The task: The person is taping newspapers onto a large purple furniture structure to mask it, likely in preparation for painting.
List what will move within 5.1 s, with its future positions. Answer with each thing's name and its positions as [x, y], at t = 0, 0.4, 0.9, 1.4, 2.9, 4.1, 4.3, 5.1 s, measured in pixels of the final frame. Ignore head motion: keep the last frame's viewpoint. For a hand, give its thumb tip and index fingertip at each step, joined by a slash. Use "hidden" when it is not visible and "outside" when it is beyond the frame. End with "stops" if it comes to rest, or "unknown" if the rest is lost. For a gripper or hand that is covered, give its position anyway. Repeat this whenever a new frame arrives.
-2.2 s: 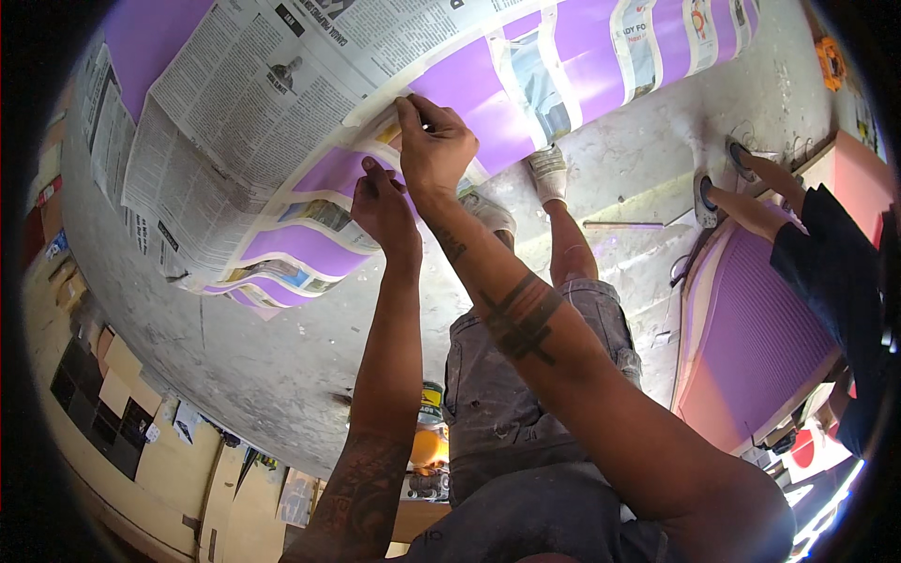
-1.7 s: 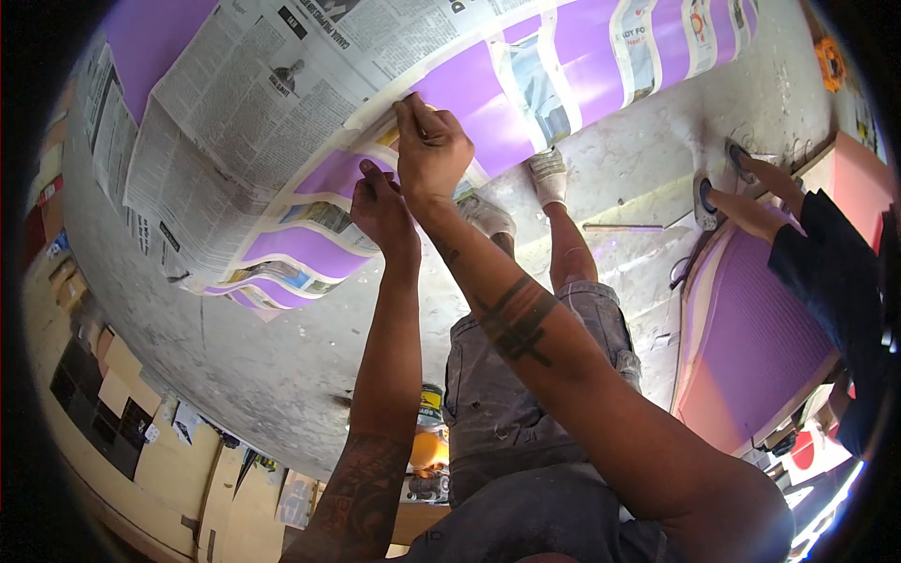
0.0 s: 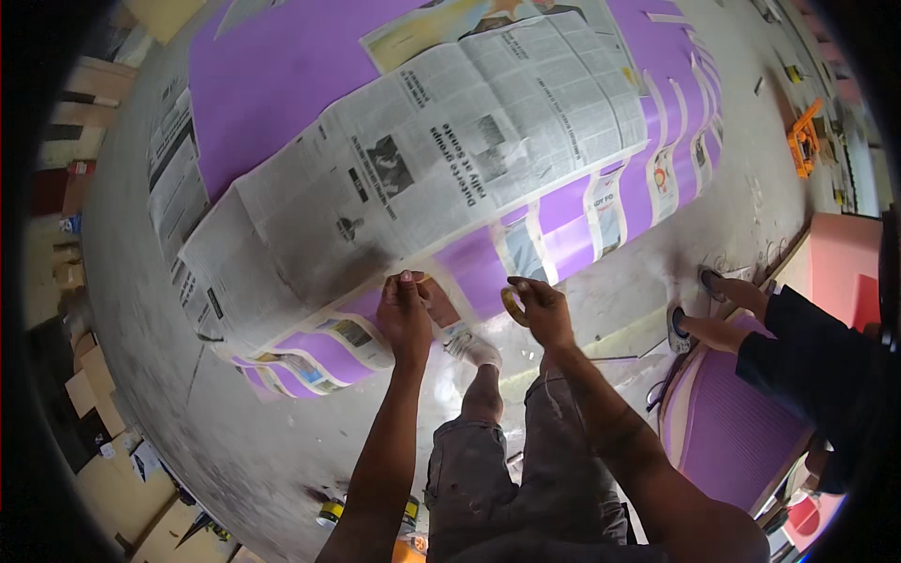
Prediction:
masking tape roll: [515, 304] [576, 282] [654, 260] [626, 273] hidden hidden hidden hidden
newspaper sheet with house ad and yellow stripe: [436, 28] [436, 28] [436, 28] [432, 28] [657, 358] [783, 286] [772, 283] [784, 258]
left hand: [403, 274]/[418, 280] [413, 47]/[380, 29] [376, 35]/[360, 22] [388, 19]/[372, 16] outside [773, 362]/[735, 336] [761, 359]/[738, 334] [636, 413]/[636, 399]
right hand: [512, 288]/[508, 276] [573, 278]/[564, 274] [648, 261]/[642, 258] [626, 270]/[620, 269] [697, 312]/[669, 286] [775, 364]/[769, 340] [761, 360]/[755, 341] [849, 312]/[847, 304]

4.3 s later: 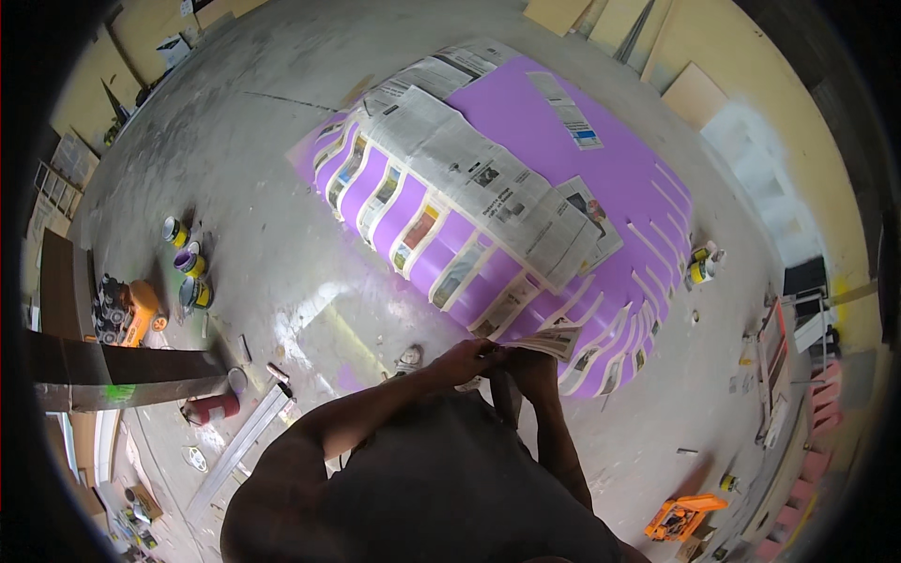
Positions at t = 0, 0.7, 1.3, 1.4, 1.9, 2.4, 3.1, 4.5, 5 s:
masking tape roll: hidden hidden [530, 387] [531, 391] [543, 362] [650, 190] [683, 141] [564, 270] [561, 269]
newspaper sheet with house ad and yellow stripe: [542, 345] [553, 302] [508, 330] [505, 327] [541, 291] [615, 221] [658, 110] [611, 238] [611, 243]
newspaper sheet with blue sky ad: hidden [463, 277] hidden hidden hidden [577, 197] [572, 95] [543, 191] [541, 194]
left hand: [502, 354]/[501, 350] [426, 314]/[432, 314] [458, 321]/[466, 314] [456, 325]/[465, 316] [493, 299]/[506, 284] [551, 246]/[549, 257] [596, 165]/[574, 119] [565, 252]/[570, 248] [560, 244]/[567, 242]
right hand: [502, 355]/[507, 348] [574, 345]/[576, 346] [523, 355]/[553, 356] [532, 357]/[550, 364] [567, 331]/[552, 333] [638, 188]/[637, 183] [663, 132]/[669, 147] [579, 247]/[571, 258] [579, 251]/[574, 260]

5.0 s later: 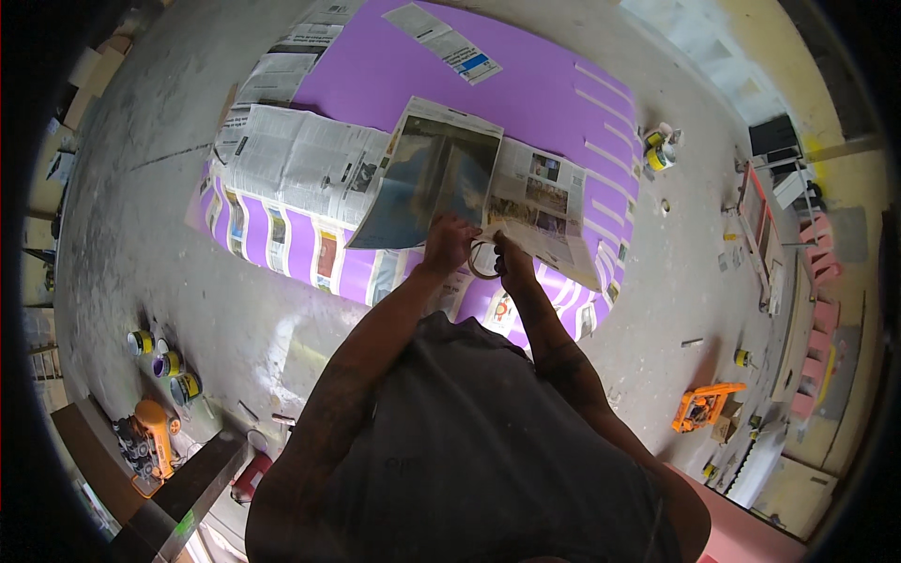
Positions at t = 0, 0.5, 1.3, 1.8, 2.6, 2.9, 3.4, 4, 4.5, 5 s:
masking tape roll: [484, 259] [487, 259] [490, 265] [509, 258] [579, 318] [631, 326] [671, 364] [625, 356] [527, 346] [531, 352]
newspaper sheet with house ad and yellow stripe: [536, 207] [536, 204] [539, 209] [539, 207] [568, 263] [619, 274] [687, 311] [649, 297] [572, 291] [571, 293]
newspaper sheet with blue sky ad: [429, 180] [429, 179] [428, 182] [431, 180] [427, 140] [405, 120] [370, 89] [370, 144] stops
left hand: [471, 236]/[480, 230] [481, 243]/[483, 235] [474, 225]/[473, 224] [463, 237]/[462, 230] [381, 111]/[373, 117] [333, 60]/[322, 70] [352, 66]/[349, 62] [588, 188]/[601, 172] [702, 516]/[705, 517] [714, 511]/[715, 510]
right hand: [499, 230]/[496, 241] [495, 228]/[495, 245] [495, 234]/[488, 247] [534, 232]/[526, 242] [592, 292]/[592, 293] [652, 305]/[648, 308] [697, 348]/[694, 352] [647, 339]/[639, 346] [523, 326]/[529, 322] [530, 334]/[537, 328]

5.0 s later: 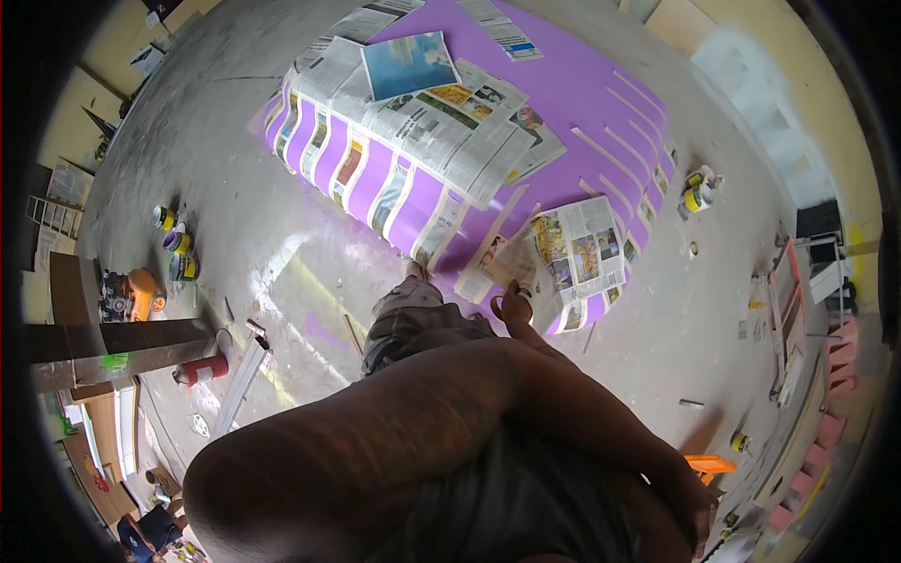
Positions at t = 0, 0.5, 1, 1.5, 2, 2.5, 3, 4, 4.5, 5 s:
masking tape roll: [504, 305] [508, 311] [507, 314] [504, 313] [501, 314] [499, 307] [605, 381] [704, 368] [636, 359] [622, 296]
newspaper sheet with house ad and yellow stripe: [560, 253] [556, 255] [554, 256] [547, 257] [546, 259] [536, 254] [576, 296] [587, 277] [547, 266] [541, 214]
left hand: [675, 557]/[676, 558] [665, 562]/[665, 562] outside/[662, 562] outside/[657, 561] outside [656, 515]/[646, 508] [429, 307]/[437, 278] [480, 229]/[482, 225] [483, 166]/[486, 162] [498, 122]/[490, 119]
right hand: [506, 281]/[517, 285] [515, 284]/[518, 293] [513, 288]/[516, 295] [499, 292]/[509, 292] [496, 295]/[510, 291] [499, 283]/[501, 291] [641, 347]/[626, 331] [725, 346]/[722, 346] [652, 346]/[663, 324] [631, 274]/[626, 277]

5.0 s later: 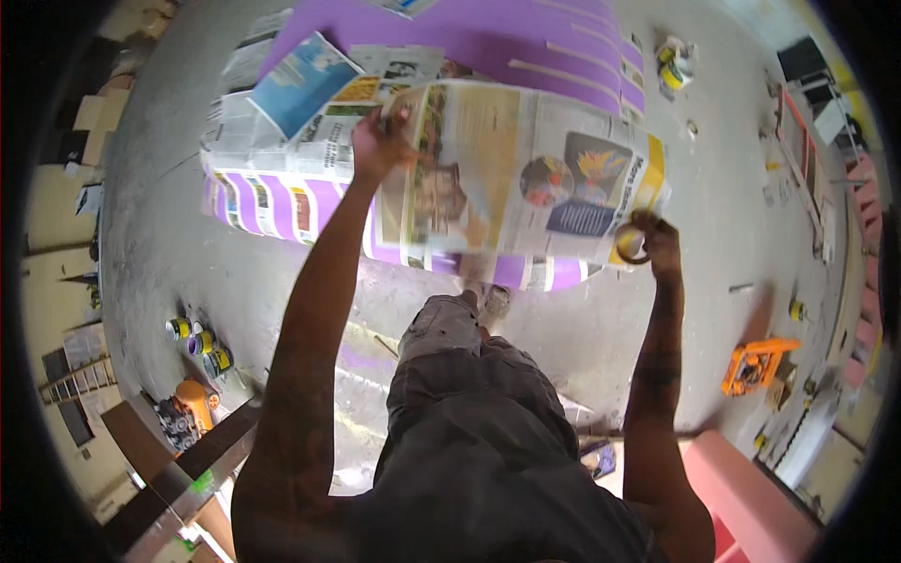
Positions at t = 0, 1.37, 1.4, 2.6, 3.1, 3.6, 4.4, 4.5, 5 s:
masking tape roll: [635, 242] [628, 205] [630, 205] [511, 298] [482, 269] [484, 269] [512, 271] [516, 264] [546, 245]
left hand: [410, 112]/[402, 111] [455, 179]/[456, 147] [455, 179]/[456, 147] [507, 309]/[495, 295] [478, 281]/[469, 272] [482, 286]/[477, 283] [499, 285]/[496, 275] [501, 281]/[498, 272] [544, 251]/[527, 239]
right hand: [638, 215]/[634, 217] [621, 177]/[634, 168] [625, 177]/[640, 168] [518, 309]/[509, 278] [493, 287]/[472, 256] [495, 287]/[461, 267] [521, 282]/[496, 261] [525, 277]/[504, 254] [555, 252]/[545, 234]

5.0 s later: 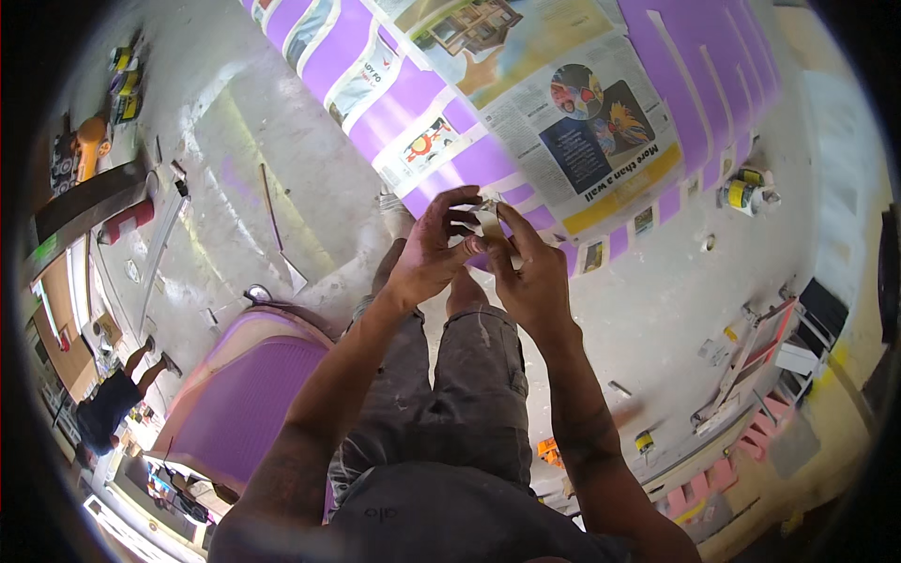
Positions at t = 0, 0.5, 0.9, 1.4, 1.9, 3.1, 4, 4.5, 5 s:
masking tape roll: [491, 225] [475, 241] [459, 237] [551, 208] [536, 209] [499, 239] [572, 304] [571, 302] [558, 299]
left hand: [481, 232]/[475, 196] [457, 230]/[460, 221] [431, 197]/[436, 194] [441, 63]/[437, 63] [443, 80]/[440, 77] [385, 52]/[387, 50] [418, 51]/[400, 44] [427, 65]/[422, 38] [417, 68]/[415, 50]
right hand: [493, 245]/[503, 211] [463, 259]/[471, 218] [453, 263]/[459, 252] [539, 217]/[558, 190] [530, 208]/[552, 160] [494, 272]/[502, 270] [560, 311]/[569, 304] [558, 303]/[563, 321] [545, 299]/[550, 319]

